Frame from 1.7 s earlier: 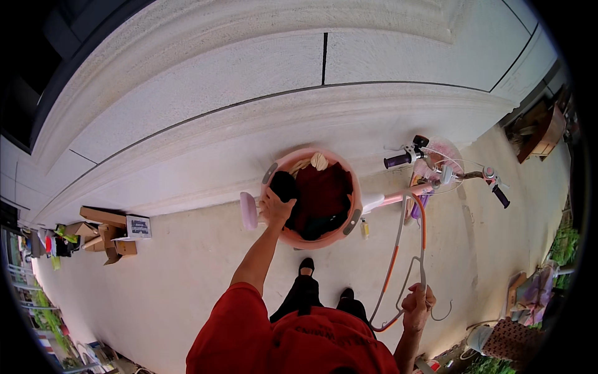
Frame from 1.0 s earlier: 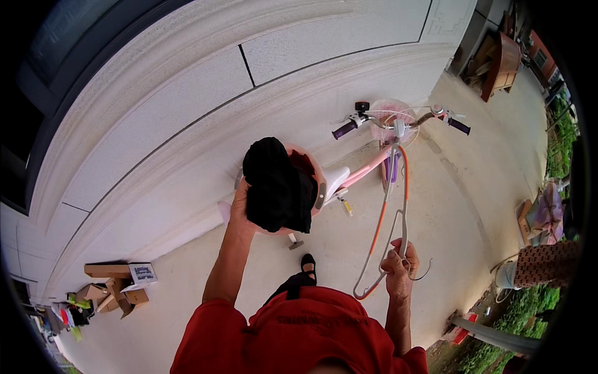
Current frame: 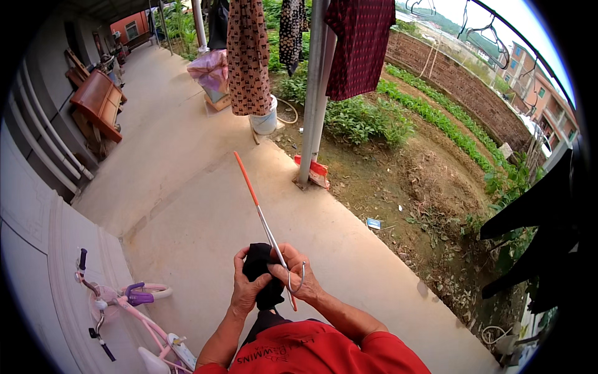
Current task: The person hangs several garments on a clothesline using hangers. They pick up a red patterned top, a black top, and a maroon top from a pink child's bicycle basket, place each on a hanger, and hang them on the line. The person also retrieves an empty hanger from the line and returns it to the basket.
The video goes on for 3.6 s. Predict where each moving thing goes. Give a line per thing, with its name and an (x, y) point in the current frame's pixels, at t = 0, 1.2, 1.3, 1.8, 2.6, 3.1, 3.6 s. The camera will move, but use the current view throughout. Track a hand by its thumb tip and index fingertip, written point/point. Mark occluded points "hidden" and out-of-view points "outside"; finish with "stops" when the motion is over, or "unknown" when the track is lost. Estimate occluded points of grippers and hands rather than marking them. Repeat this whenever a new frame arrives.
black cropped pants: (263, 274) (395, 177) (402, 173) (420, 165) (428, 138) (438, 124) (408, 145)
white and orange hanger: (267, 229) (475, 148) (484, 136) (500, 111) (505, 122) (502, 128) (502, 128)
left hand: (267, 272)/(250, 248) (401, 165)/(402, 162) (406, 162)/(407, 159) (416, 155)/(419, 153) (430, 133)/(431, 129) (433, 113)/(439, 113) (361, 100)/(365, 98)
right hand: (273, 264)/(273, 257) (488, 140)/(487, 138) (493, 128)/(493, 125) (509, 104)/(509, 106) (508, 120)/(516, 115) (419, 160)/(424, 149) (457, 151)/(456, 147)

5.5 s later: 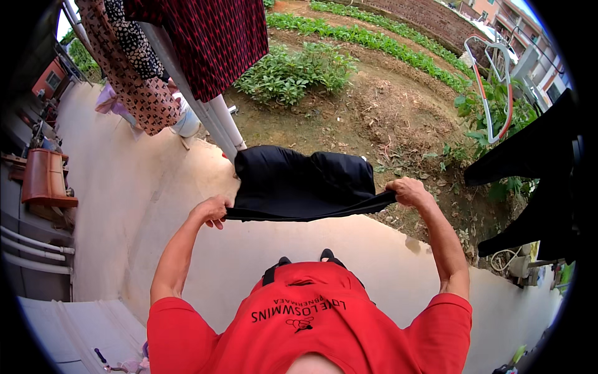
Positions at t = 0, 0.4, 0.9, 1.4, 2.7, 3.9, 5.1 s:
black cropped pants: (301, 185) (303, 182) (308, 186) (291, 192) (326, 157) (251, 193) (305, 204)
white and orange hanger: (491, 84) (491, 84) (491, 84) (491, 84) (416, 141) (261, 158) (309, 158)
left hand: (226, 212)/(232, 210) (232, 169)/(233, 162) (222, 169)/(247, 155) (266, 172)/(282, 160) (312, 137)/(320, 129) (194, 159)/(208, 145) (232, 161)/(235, 133)
right hand: (399, 191)/(391, 190) (403, 152)/(387, 139) (403, 158)/(391, 151) (484, 104)/(491, 93) (429, 143)/(429, 137) (331, 153)/(319, 175) (330, 156)/(339, 179)

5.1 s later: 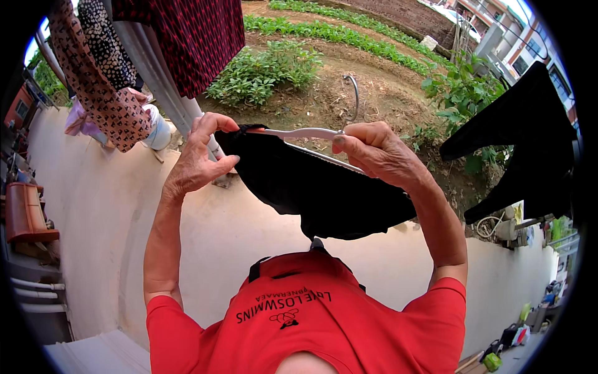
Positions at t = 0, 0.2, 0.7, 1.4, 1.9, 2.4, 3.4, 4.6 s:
black cropped pants: (318, 189) (339, 197) (340, 194) (392, 245) (461, 277) (471, 284) (474, 257) (500, 294)
white and orange hanger: (313, 145) (343, 147) (358, 141) (422, 219) (486, 245) (505, 251) (545, 266) (544, 273)
left hand: (233, 157)/(234, 128) (274, 142)/(271, 120) (271, 136)/(259, 137) (356, 197)/(348, 198) (449, 219)/(441, 217) (486, 228)/(479, 223) (382, 167)/(383, 164) (358, 271)/(356, 271)
right hand: (339, 139)/(347, 160) (349, 135)/(348, 159) (429, 158)/(438, 162) (452, 229)/(452, 225) (492, 277)/(505, 259) (511, 280)/(521, 274) (532, 320)/(540, 317) (523, 332)/(530, 333)

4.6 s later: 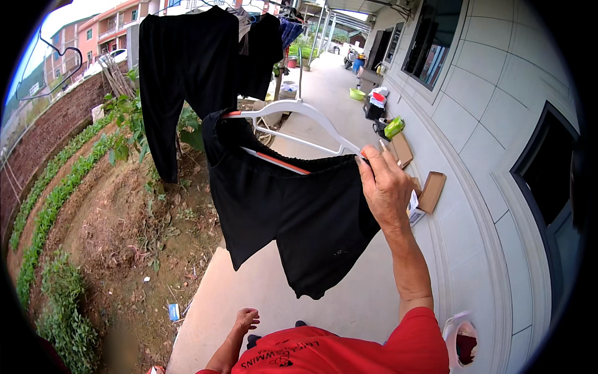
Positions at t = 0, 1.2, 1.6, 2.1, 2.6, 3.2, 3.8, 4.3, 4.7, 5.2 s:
black cropped pants: (290, 210) (286, 264) (201, 320) (118, 360) (96, 348) (90, 326) (112, 323) (84, 334) hidden hidden
white and orange hanger: (292, 133) (278, 231) (136, 339) hidden hidden hidden (51, 309) hidden hidden hidden
left hand: (256, 312)/(257, 312) (260, 330)/(259, 331) (207, 358)/(192, 363) unknown
right hand: (361, 162)/(367, 152) (334, 214)/(336, 204) (220, 281)/(209, 272) (68, 324)/(57, 317) (46, 308)/(40, 302) (59, 301)/(56, 296) (74, 294)/(71, 290) (41, 297)/(36, 291) unknown

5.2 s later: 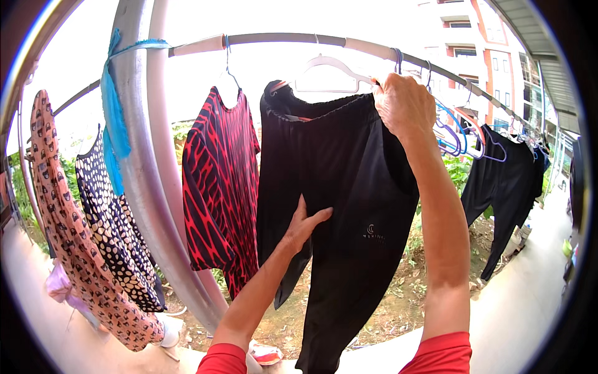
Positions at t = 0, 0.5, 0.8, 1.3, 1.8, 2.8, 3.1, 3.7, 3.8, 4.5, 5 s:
black cropped pants: (332, 201) (321, 193) (329, 179) stops
white and orange hanger: (323, 79) (311, 88) stops
purple wire hanger: (435, 126) (435, 126) (435, 126) (435, 126) (435, 126) (435, 126) (435, 126) (435, 126) (435, 126) (411, 118) (435, 119)
blue plastic hanger: (447, 123) (447, 123) (447, 123) (423, 119) (436, 118) (430, 104) (430, 102) (427, 112) (435, 112) (444, 119) (444, 119)
left hand: (328, 211)/(304, 190) (319, 207)/(291, 187) (307, 219)/(278, 198) (303, 291)/(300, 283) (345, 334)/(345, 329) (371, 334)/(369, 332) (372, 335)/(370, 334) (372, 339)/(370, 337) (371, 340)/(369, 339) (355, 343)/(354, 342) (340, 340)/(339, 339)
right hand: (383, 90)/(381, 89) (361, 101)/(362, 102) (400, 74)/(407, 69) (432, 118)/(434, 115) (439, 108)/(438, 112) (451, 100)/(451, 100) (445, 101)/(447, 105) (457, 109)/(456, 110) (468, 113)/(468, 108) (404, 107)/(404, 115) (435, 101)/(436, 108)

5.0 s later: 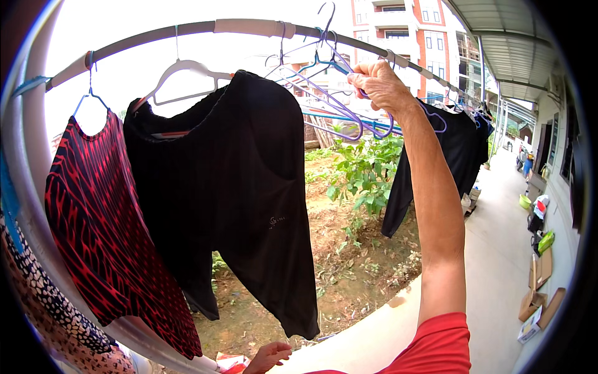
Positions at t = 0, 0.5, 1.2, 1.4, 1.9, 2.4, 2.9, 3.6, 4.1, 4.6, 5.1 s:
purple wire hanger: (341, 98) (412, 175) outside hidden hidden hidden hidden hidden hidden hidden hidden
left hand: (290, 351)/(290, 349) (293, 365)/(294, 363) outside outside unknown
right hand: (348, 76)/(350, 85) (439, 181)/(434, 187) unknown

